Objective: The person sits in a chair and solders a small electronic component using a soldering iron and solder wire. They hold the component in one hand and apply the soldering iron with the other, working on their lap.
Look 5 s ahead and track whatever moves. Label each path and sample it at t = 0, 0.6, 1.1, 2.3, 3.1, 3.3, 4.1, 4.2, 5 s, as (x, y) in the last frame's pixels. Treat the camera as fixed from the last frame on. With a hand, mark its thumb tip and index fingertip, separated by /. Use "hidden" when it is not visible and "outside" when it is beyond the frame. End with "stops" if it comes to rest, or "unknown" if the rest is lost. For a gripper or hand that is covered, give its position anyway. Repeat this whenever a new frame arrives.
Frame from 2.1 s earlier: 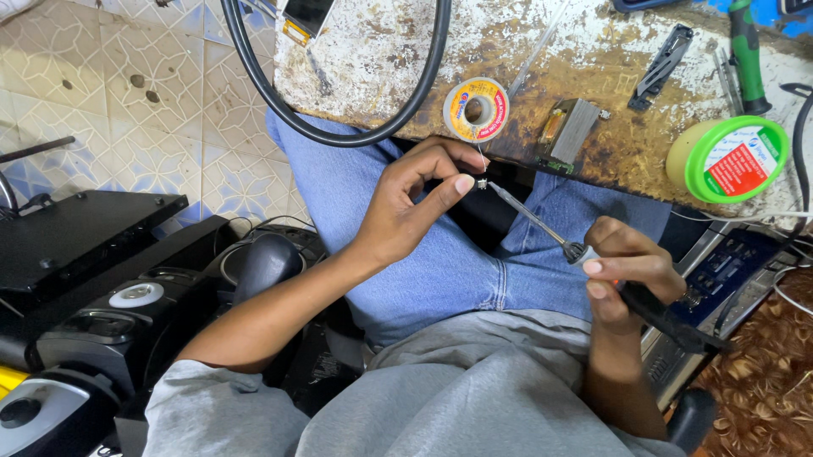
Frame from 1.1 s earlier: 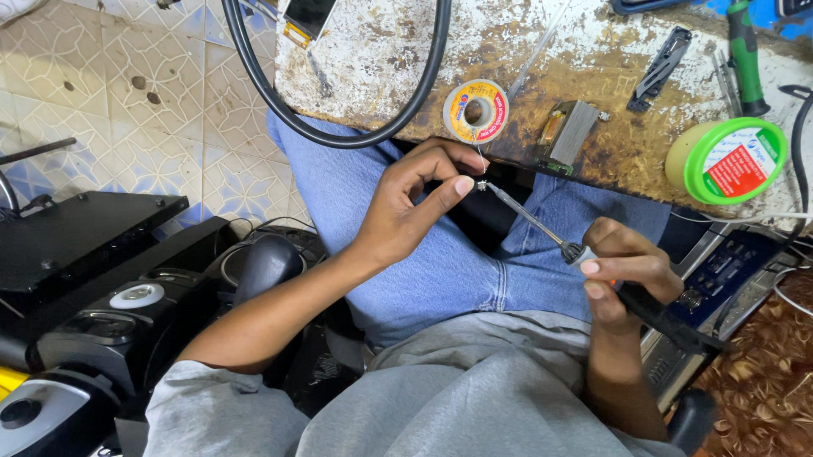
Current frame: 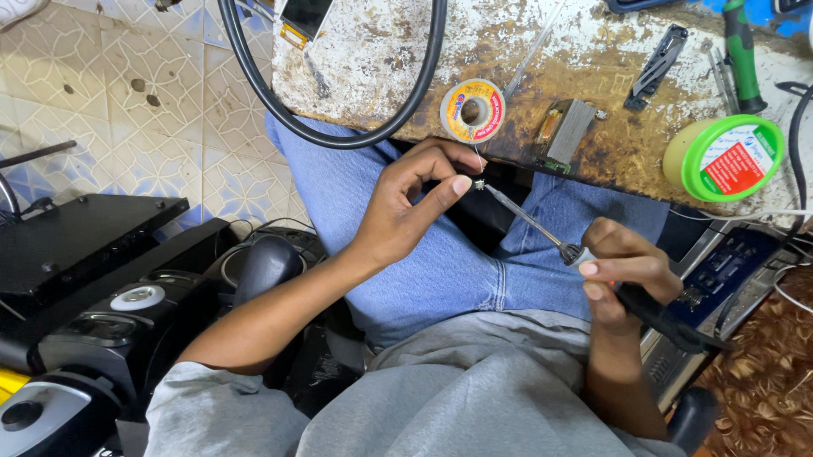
soldering iron with black handle: (578, 256) (637, 274) (682, 276) (682, 270) (687, 243) (685, 250) (672, 247) (672, 245) (685, 229)
small metal connector on black plug: (475, 184) (485, 192) (522, 213) (560, 188) (596, 277) (596, 280) (584, 273) (584, 272) (557, 183)
left hand: (465, 180)/(453, 197) (471, 187)/(464, 211) (509, 202)/(517, 234) (547, 188)/(560, 204) (600, 289)/(591, 308) (599, 293)/(593, 316) (588, 286)/(583, 308) (588, 284)/(583, 308) (557, 195)/(557, 217)
right hand: (592, 283)/(591, 268) (657, 296)/(662, 285) (715, 292)/(708, 281) (720, 288)/(708, 275) (626, 276)/(648, 270) (611, 281)/(657, 275) (599, 276)/(638, 276) (599, 273)/(639, 272) (635, 266)/(664, 256)

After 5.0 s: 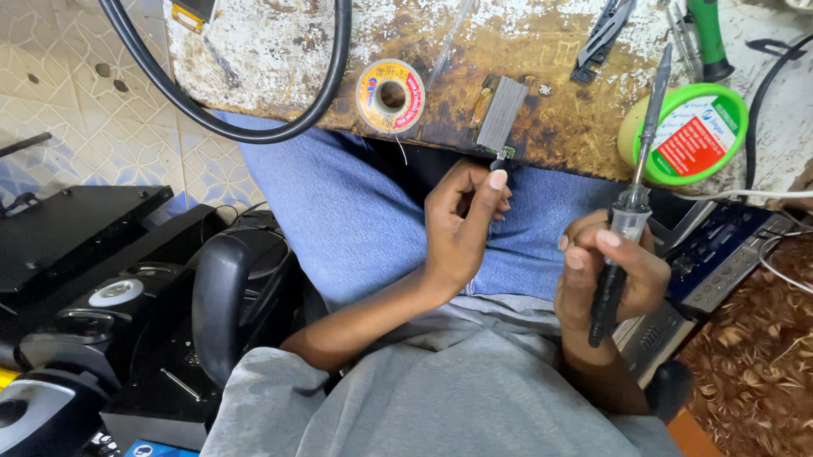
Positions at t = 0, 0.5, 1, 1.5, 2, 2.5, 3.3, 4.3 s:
soldering iron with black handle: (631, 211) (628, 203) (625, 200) (605, 183) (593, 155) stops
left hand: (498, 176)/(503, 200) (499, 176)/(502, 203) (499, 173)/(499, 206) (499, 171)/(499, 208) (497, 171)/(496, 209) (504, 168)/(499, 213) (503, 165)/(502, 212) (504, 166)/(493, 217)
right hand: (579, 252)/(609, 240) (584, 248)/(613, 237) (584, 246)/(608, 235) (555, 236)/(577, 201) (547, 201)/(564, 164) (542, 206)/(557, 173) (531, 203)/(553, 172) (531, 203)/(553, 170)

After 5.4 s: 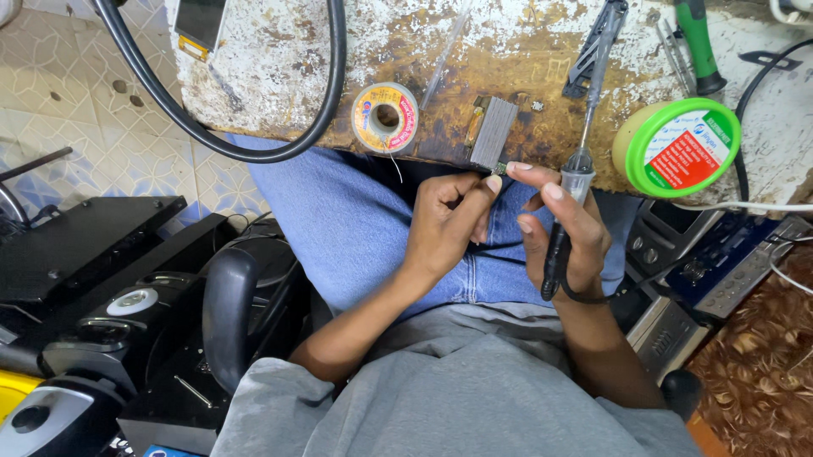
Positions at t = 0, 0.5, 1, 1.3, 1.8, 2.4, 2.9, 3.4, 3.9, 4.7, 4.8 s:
soldering iron with black handle: (577, 174) (636, 265) (522, 261) (518, 254) (515, 254) (514, 252) (639, 245) (615, 233) (611, 233) (604, 234) (603, 237)
left hand: (499, 179)/(487, 232) (492, 179)/(477, 231) (494, 180)/(479, 226) (495, 180)/(481, 227) (497, 180)/(481, 226) (494, 182)/(477, 235) (494, 179)/(478, 227) (495, 178)/(478, 227) (494, 178)/(468, 225) stops
right hand: (523, 218)/(544, 187) (626, 342)/(669, 291) (528, 291)/(540, 269) (517, 282)/(526, 261) (514, 286)/(520, 262) (513, 281)/(517, 260) (670, 269)/(669, 250) (644, 247)/(637, 237) (642, 249)/(637, 238) (633, 251)/(630, 240) (631, 255)/(629, 242)

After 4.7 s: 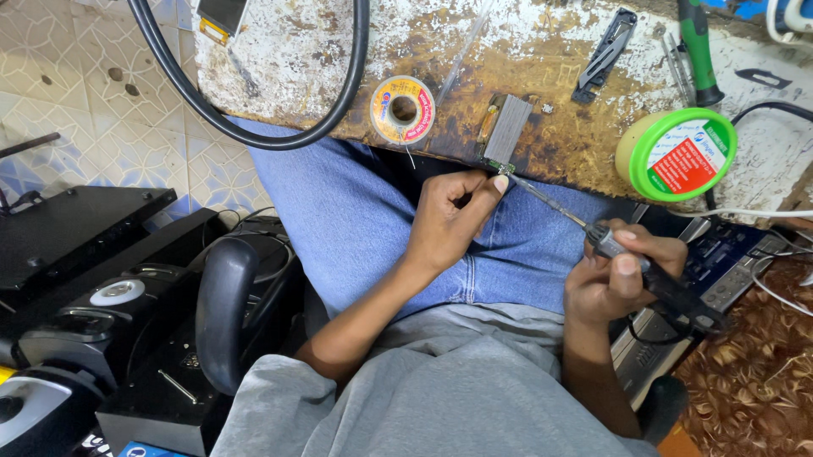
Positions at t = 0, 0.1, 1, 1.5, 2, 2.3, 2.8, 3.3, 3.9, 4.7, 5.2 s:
soldering iron with black handle: (602, 239) (601, 241) (607, 250) (613, 232) (599, 221) (599, 221) (598, 219) (596, 220) (599, 219) (609, 217) (617, 260)
left hand: (501, 179)/(473, 223) (501, 179)/(473, 223) (499, 179)/(475, 228) (497, 181)/(472, 225) (496, 184)/(458, 217) (495, 184)/(456, 217) (494, 184)/(455, 216) (495, 184)/(457, 217) (494, 184)/(458, 218) (493, 184)/(452, 214) (493, 185)/(453, 214)
right hand: (630, 255)/(626, 246) (628, 259)/(626, 247) (636, 267)/(634, 255) (659, 240)/(659, 234) (638, 229)/(644, 224) (638, 227)/(645, 221) (637, 226)/(645, 222) (633, 232)/(648, 224) (634, 230)/(643, 219) (650, 223)/(657, 217) (678, 305)/(670, 265)

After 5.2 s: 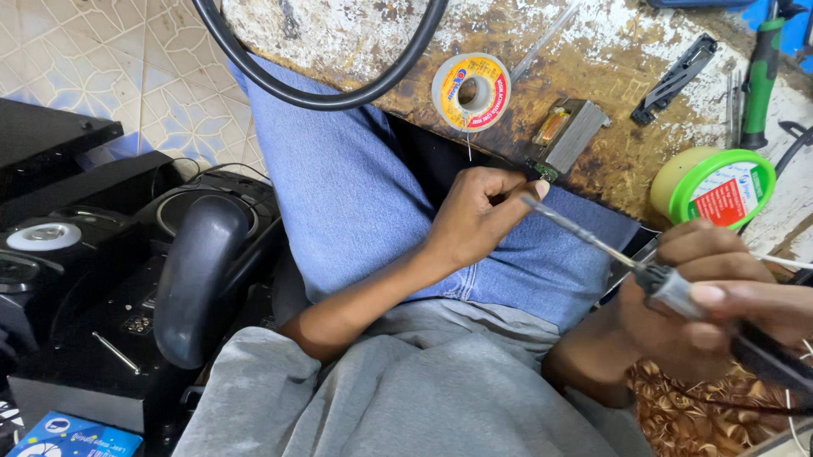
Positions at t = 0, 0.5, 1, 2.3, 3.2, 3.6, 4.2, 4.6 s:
soldering iron with black handle: (661, 284) (591, 258) (593, 254) (671, 223) (672, 227) (680, 221) (676, 215) (677, 215)
right hand: (727, 339)/(710, 296) (602, 300)/(615, 269) (608, 296)/(625, 265) (738, 228)/(724, 216) (726, 230)/(716, 239) (748, 228)/(731, 231) (744, 215)/(732, 223) (745, 215)/(733, 222)

